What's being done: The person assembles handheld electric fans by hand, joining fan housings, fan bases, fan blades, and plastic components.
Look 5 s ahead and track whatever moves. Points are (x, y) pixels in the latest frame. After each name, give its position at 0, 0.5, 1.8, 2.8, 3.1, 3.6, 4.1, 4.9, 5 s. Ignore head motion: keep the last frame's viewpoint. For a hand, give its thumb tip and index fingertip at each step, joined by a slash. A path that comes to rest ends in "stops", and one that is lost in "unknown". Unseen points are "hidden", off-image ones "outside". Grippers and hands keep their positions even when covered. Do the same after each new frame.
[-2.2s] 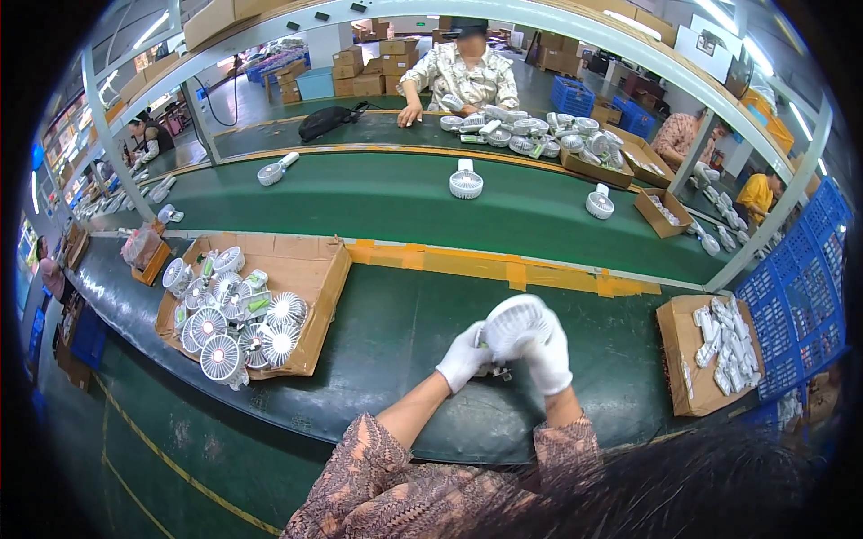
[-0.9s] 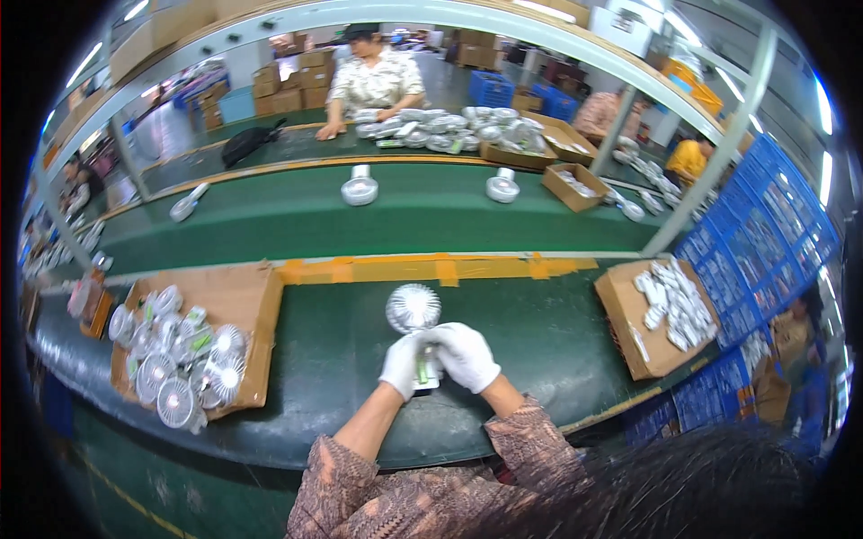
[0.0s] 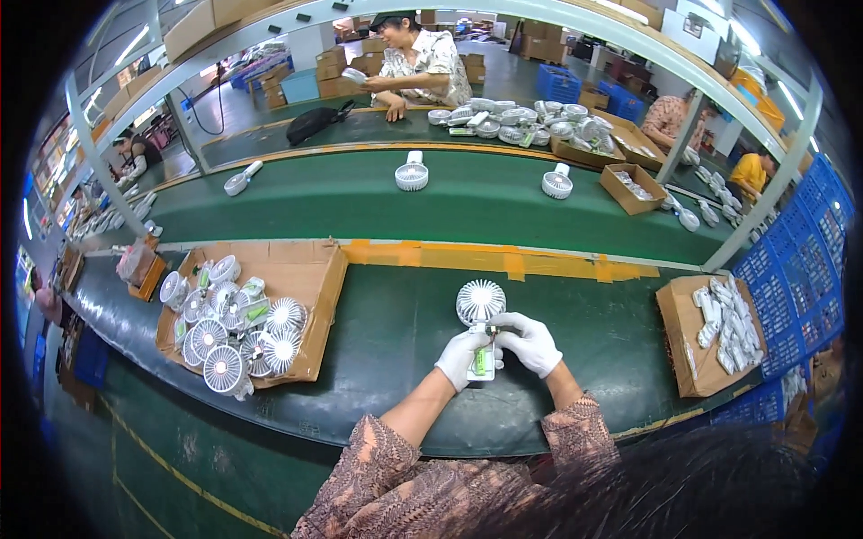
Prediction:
white handheld fan: (481, 323) (483, 323) (488, 324) (473, 317) (481, 317) (476, 321) (470, 318) (495, 313) (497, 314)
left hand: (488, 336)/(495, 332) (478, 320)/(496, 330) (468, 311)/(500, 321) (484, 321)/(491, 318) (491, 324)/(498, 320) (483, 322)/(492, 321) (473, 315)/(489, 318) (499, 314)/(514, 314) (503, 317)/(517, 319)
right hand: (499, 337)/(491, 323) (503, 335)/(494, 322) (493, 346)/(485, 336) (488, 345)/(494, 341) (497, 343)/(504, 340) (494, 349)/(494, 344) (486, 344)/(488, 341) (509, 329)/(509, 328) (516, 327)/(513, 327)

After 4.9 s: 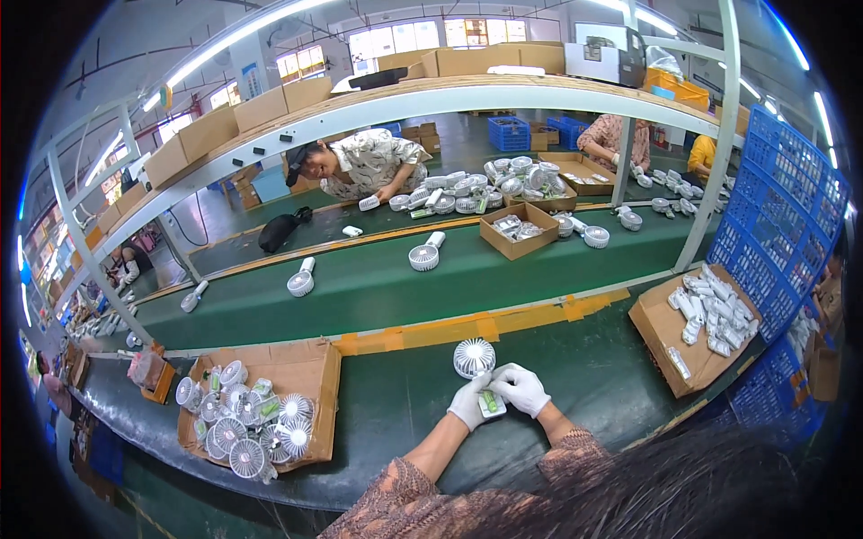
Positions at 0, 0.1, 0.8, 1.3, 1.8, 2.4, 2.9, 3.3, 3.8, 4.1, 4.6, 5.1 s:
small cardboard box: (519, 230) (519, 230) (485, 223) (436, 256) (344, 273) stops
handful of white plastic handle covers: hidden hidden hidden (508, 266) (488, 274) (492, 249) (557, 315) (561, 328) stops
handful of white plastic handle covers: hidden hidden hidden hidden hidden (434, 276) (434, 276) (434, 276) (445, 264) (438, 268) (508, 308) (575, 314)
right hand: (493, 384)/(494, 384) (499, 381)/(498, 382) (495, 267)/(503, 238) (536, 269)/(546, 267) (479, 288)/(494, 253) (496, 248)/(498, 237) (562, 323)/(564, 293) (469, 288)/(467, 279) (464, 270)/(470, 265) (455, 276)/(458, 272) (522, 322)/(525, 319) (531, 357)/(532, 351)

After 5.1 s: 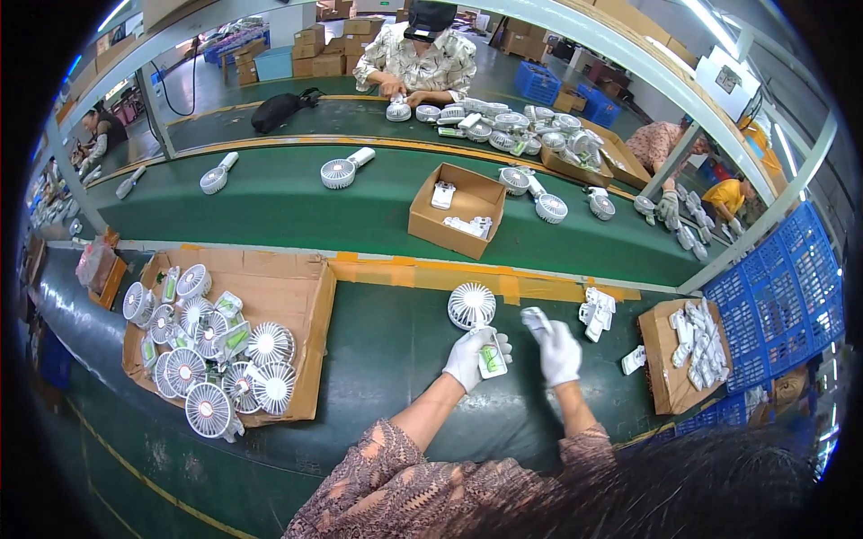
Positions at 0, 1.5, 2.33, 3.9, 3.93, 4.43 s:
white handheld fan: (477, 325) (455, 313) (484, 326) (458, 335) (456, 330) (373, 195)
white plastic handle cover: (537, 323) (473, 339) (488, 360) (433, 307) (432, 303) (365, 175)
left hand: (487, 330)/(495, 330) (470, 318)/(477, 316) (490, 338)/(486, 328) (422, 342)/(417, 315) (417, 343)/(411, 316) (327, 322)/(319, 299)
right hand: (545, 332)/(547, 325) (478, 357)/(487, 339) (483, 353)/(472, 343) (486, 337)/(474, 335) (483, 332)/(471, 329) (425, 271)/(423, 259)

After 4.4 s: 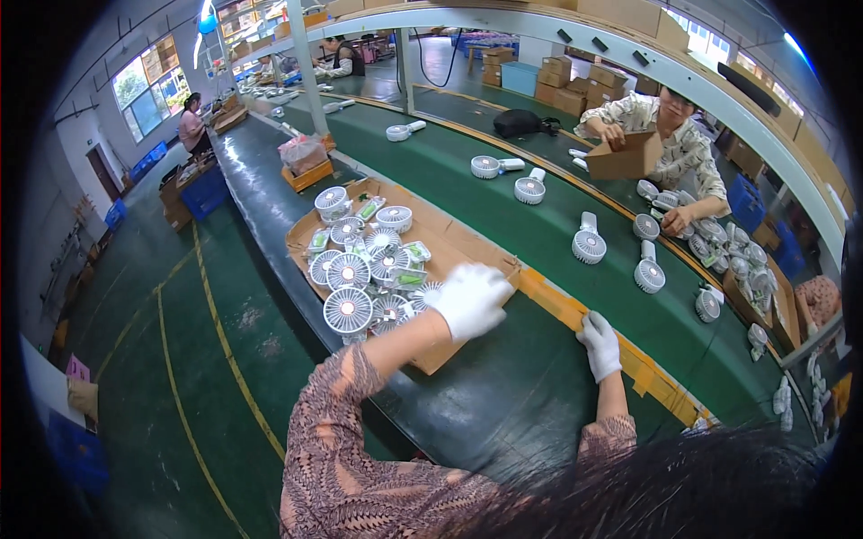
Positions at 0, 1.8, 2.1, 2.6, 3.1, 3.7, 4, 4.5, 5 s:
white handheld fan: (348, 313) (558, 445) (569, 435) (568, 432) (547, 410) (577, 435) (580, 432) (600, 407) (579, 407)
small cardboard box: (624, 155) (591, 282) (655, 321) hidden hidden hidden hidden hidden hidden
left hand: (493, 311)/(499, 290) (572, 466)/(591, 431) (558, 461)/(590, 440) (548, 452)/(576, 427) (512, 432)/(532, 409) (571, 421)/(587, 427) (573, 447)/(583, 457) (570, 430)/(580, 414) (576, 411)/(581, 426)
right hand: (586, 323)/(589, 313) (572, 332)/(588, 308) (624, 372)/(632, 367) outside unknown

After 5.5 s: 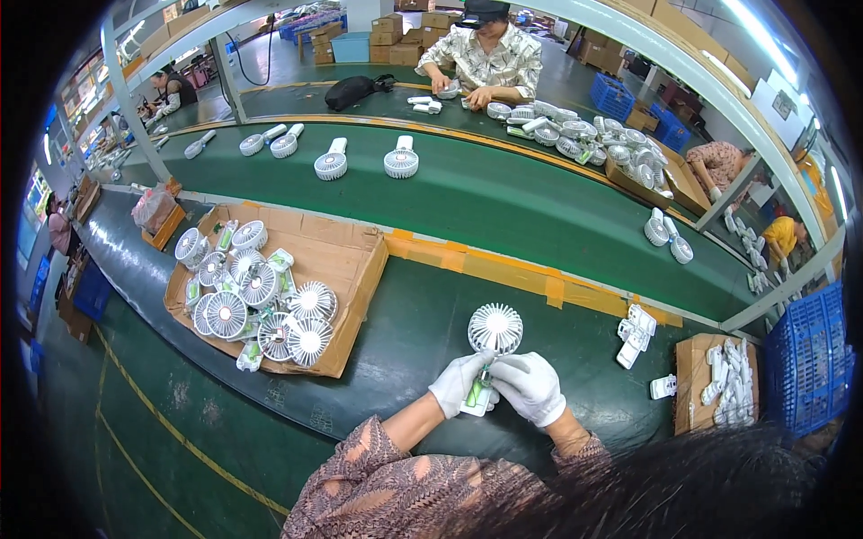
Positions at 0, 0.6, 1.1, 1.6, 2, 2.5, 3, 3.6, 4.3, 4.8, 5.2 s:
white handheld fan: (491, 349) (489, 336) (490, 345) (488, 346) (488, 345) (481, 341) (483, 342) (487, 346) (475, 339) stops
left hand: (487, 349)/(499, 365) (488, 345)/(502, 352) (482, 342)/(502, 358) (478, 341)/(498, 361) (486, 344)/(504, 357) (482, 342)/(497, 352) (484, 345)/(496, 350) (489, 347)/(500, 359) (478, 345)/(490, 349) (479, 343)/(490, 346) (483, 345)/(492, 342)
right hand: (498, 381)/(495, 369) (503, 383)/(494, 373) (507, 360)/(499, 352) (499, 364)/(494, 355) (497, 365)/(495, 350) (597, 344)/(602, 331) (508, 369)/(501, 358) (506, 379)/(500, 366) (582, 341)/(588, 320) (576, 355)/(581, 342) (495, 363)/(498, 355)

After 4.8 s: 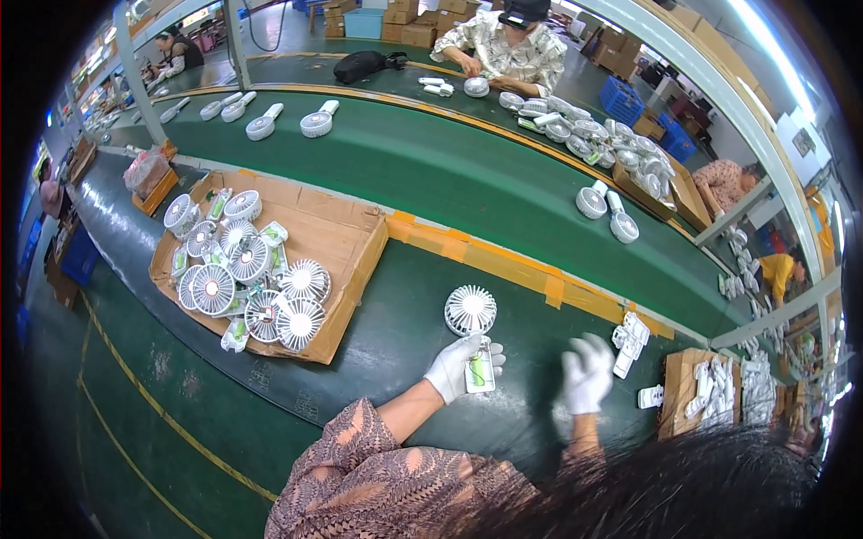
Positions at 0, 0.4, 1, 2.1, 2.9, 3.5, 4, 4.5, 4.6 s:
white handheld fan: (473, 331) (473, 330) (472, 331) (473, 327) (474, 324) (473, 323) (491, 321) (529, 382) (511, 390)
white plastic handle cover: hidden hidden (621, 364) (551, 335) (500, 344) (486, 352) (490, 358) hidden hidden
left hand: (477, 337)/(487, 341) (480, 339)/(489, 337) (478, 338)/(489, 338) (481, 335)/(487, 335) (470, 320)/(494, 323) (483, 329)/(494, 330) (500, 345)/(499, 336) (497, 356)/(504, 341) (498, 357)/(506, 346)
right hand: (572, 358)/(579, 345) (492, 359)/(496, 351) (490, 362)/(492, 353) (548, 355)/(560, 337) (498, 370)/(513, 346) (479, 379)/(489, 355) (493, 366)/(486, 361) (526, 364)/(512, 356) (525, 378)/(507, 366)

